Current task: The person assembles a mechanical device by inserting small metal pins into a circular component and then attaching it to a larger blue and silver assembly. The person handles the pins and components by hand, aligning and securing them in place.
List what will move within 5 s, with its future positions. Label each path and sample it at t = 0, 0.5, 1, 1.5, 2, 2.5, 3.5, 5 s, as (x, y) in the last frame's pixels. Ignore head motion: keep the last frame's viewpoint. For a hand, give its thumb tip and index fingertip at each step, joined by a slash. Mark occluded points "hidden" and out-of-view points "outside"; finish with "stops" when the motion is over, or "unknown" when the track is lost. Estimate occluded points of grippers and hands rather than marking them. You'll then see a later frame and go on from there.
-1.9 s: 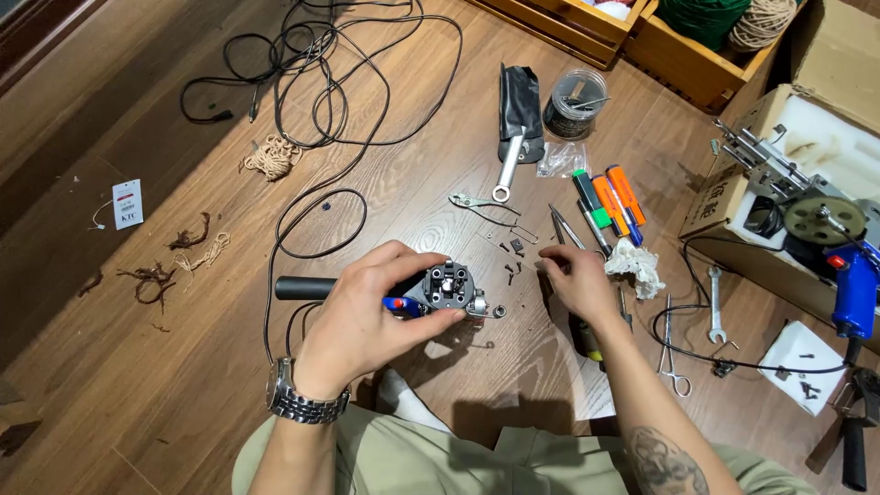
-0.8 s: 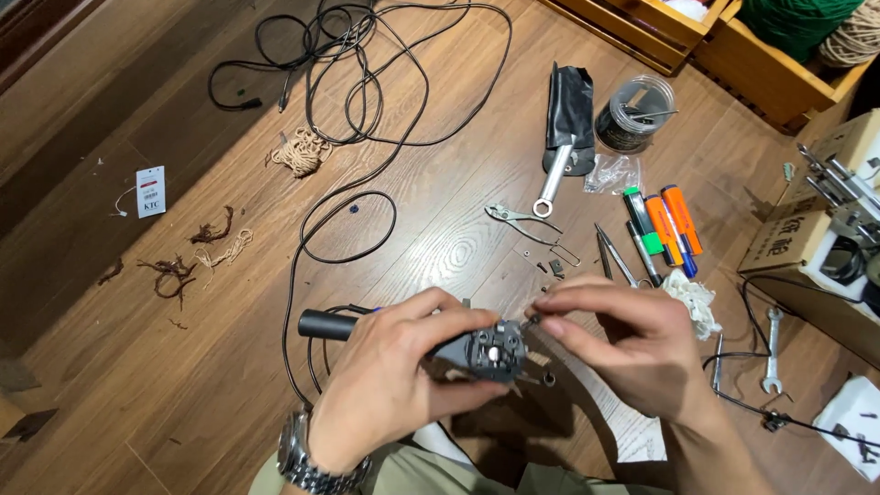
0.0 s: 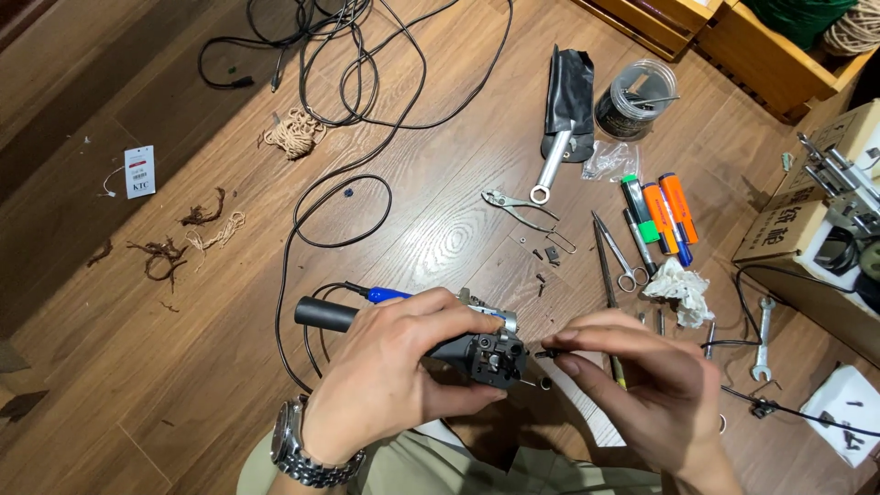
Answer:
blue and silver tufting gun with black round head and handle: (477, 348) (478, 358) (482, 359) (485, 361) (482, 359) (481, 354) (468, 332) (466, 328)
small black screw: (545, 353) (531, 371) (526, 377) (521, 378) (517, 375) (512, 373) (500, 341) (497, 335)
left hand: (501, 393)/(500, 330) (504, 398)/(499, 326) (506, 397)/(499, 329) (506, 400)/(501, 329) (503, 394)/(500, 329) (494, 388)/(497, 322) (491, 365)/(481, 301) (484, 356)/(479, 295)
right hand: (558, 369)/(561, 340) (546, 385)/(557, 360) (533, 401)/(542, 377) (521, 401)/(538, 383) (522, 394)/(524, 371) (508, 385)/(521, 372) (504, 359)/(506, 339) (494, 351)/(504, 346)

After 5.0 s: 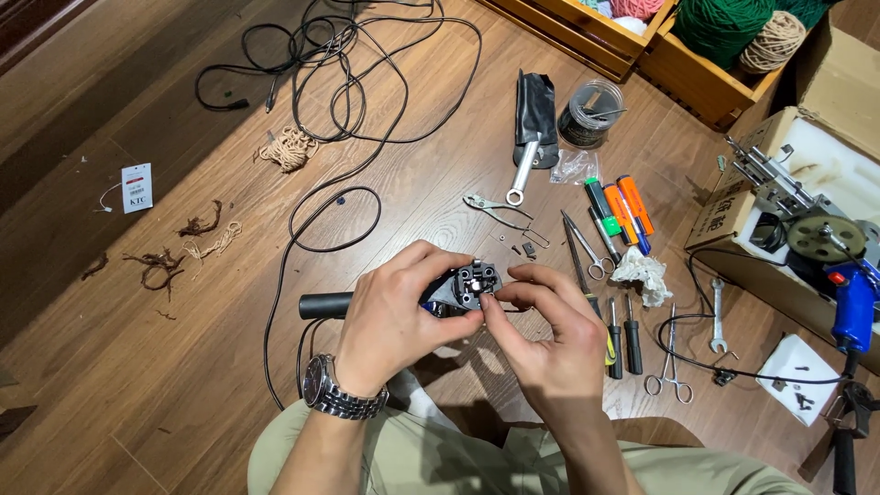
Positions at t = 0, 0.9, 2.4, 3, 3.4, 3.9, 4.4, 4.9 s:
blue and silver tufting gun with black round head and handle: (462, 289) (467, 290) (474, 292) (472, 297) (470, 316) (478, 311) (465, 301) (465, 294)
left hand: (478, 311)/(471, 261) (495, 317)/(472, 254) (497, 312)/(474, 258) (496, 313)/(468, 260) (491, 310)/(459, 261) (504, 305)/(477, 255) (496, 298)/(463, 258) (486, 317)/(473, 242)
right hand: (487, 302)/(495, 299) (543, 274)/(542, 269) (652, 279)/(653, 275) (608, 368)/(603, 362) (738, 402)/(728, 409) (724, 355)/(726, 354) (830, 374)/(818, 337) (538, 281)/(532, 257)

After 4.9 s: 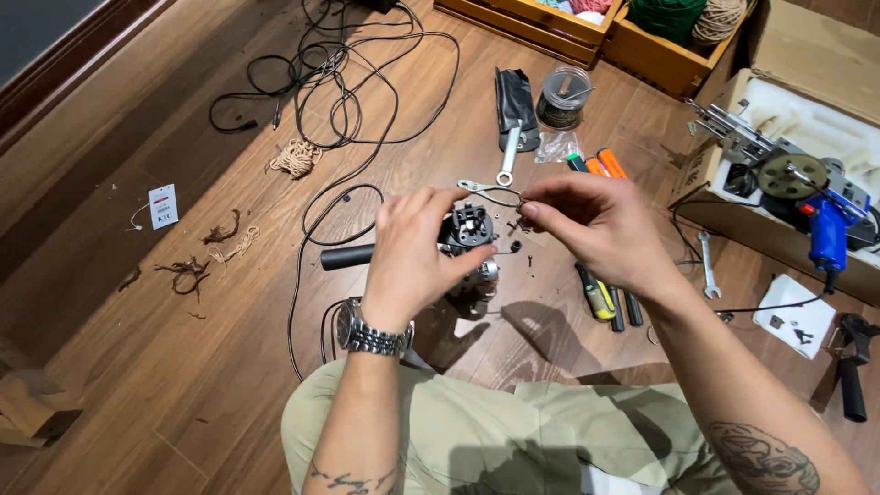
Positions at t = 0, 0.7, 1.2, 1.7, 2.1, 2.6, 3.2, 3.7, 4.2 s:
thin metal hex key: (520, 206) (480, 212) (481, 218) stops
right hand: (525, 211)/(518, 192) (496, 218)/(482, 201) (497, 224)/(480, 208) (482, 224)/(480, 209) (496, 238)/(483, 222) (488, 237)/(484, 218) (502, 240)/(475, 225) (499, 242)/(483, 220) (489, 242)/(475, 221)

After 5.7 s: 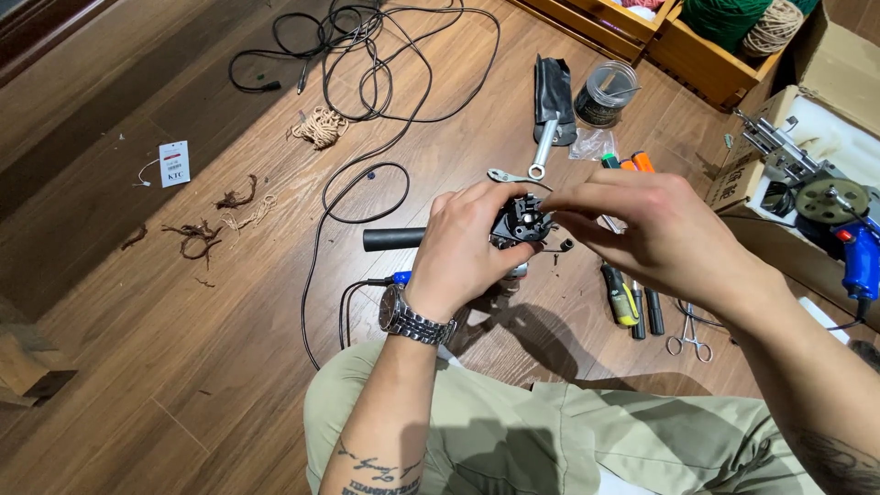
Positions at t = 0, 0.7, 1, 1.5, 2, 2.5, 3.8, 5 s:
right hand: (560, 231)/(541, 208) (560, 233)/(546, 217) (561, 216)/(555, 212) (559, 225)/(549, 205) (565, 227)/(557, 217) (563, 224)/(551, 211) (552, 212)/(544, 203) (549, 229)/(535, 209)

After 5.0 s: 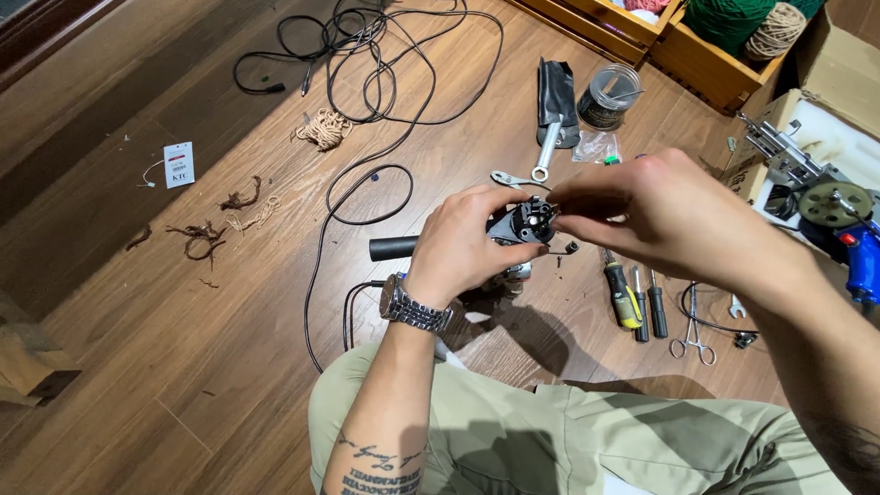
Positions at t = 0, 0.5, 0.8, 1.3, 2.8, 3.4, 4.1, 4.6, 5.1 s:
left hand: (542, 248)/(532, 196) (543, 247)/(528, 197) (541, 246)/(529, 198) (547, 248)/(529, 199) (559, 234)/(556, 195) (555, 226)/(560, 217) stops
right hand: (555, 230)/(541, 210) (563, 228)/(562, 217) (559, 226)/(568, 222) (563, 221)/(565, 208) (582, 228)/(543, 197) (573, 232)/(550, 215) (572, 221)/(562, 211) (575, 231)/(563, 217) (562, 227)/(566, 183)

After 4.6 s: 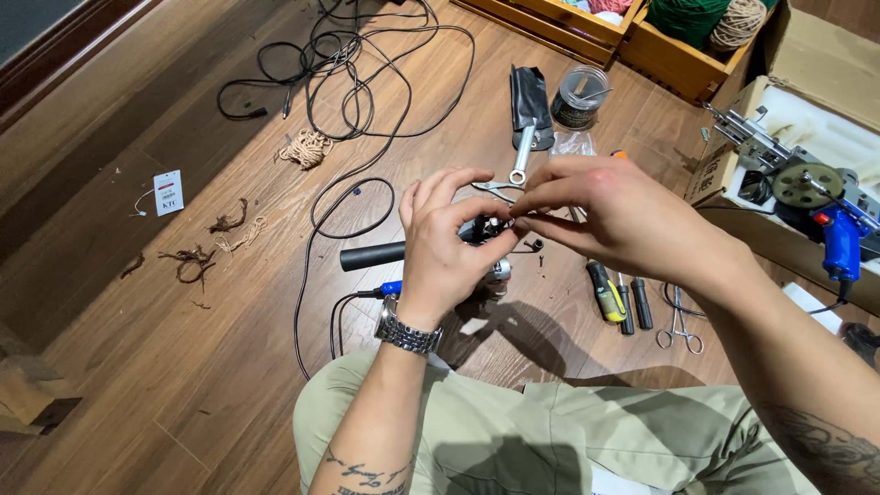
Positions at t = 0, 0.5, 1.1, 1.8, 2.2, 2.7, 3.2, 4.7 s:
thin metal hex key: (510, 217) (513, 217) (518, 212) (520, 209) (523, 212) (525, 216) (523, 210) (535, 208)
left hand: (517, 233)/(512, 221) (515, 229)/(514, 225) (511, 212)/(519, 198) (519, 208)/(521, 202) (523, 210)/(519, 192) (527, 215)/(530, 195) (520, 212)/(527, 196) (494, 253)/(474, 211)
right hand: (518, 231)/(508, 219) (512, 228)/(514, 186) (509, 226)/(513, 215) (513, 218)/(518, 206) (512, 224)/(516, 213) (521, 218)/(515, 223) (514, 214)/(515, 219) (545, 215)/(541, 204)

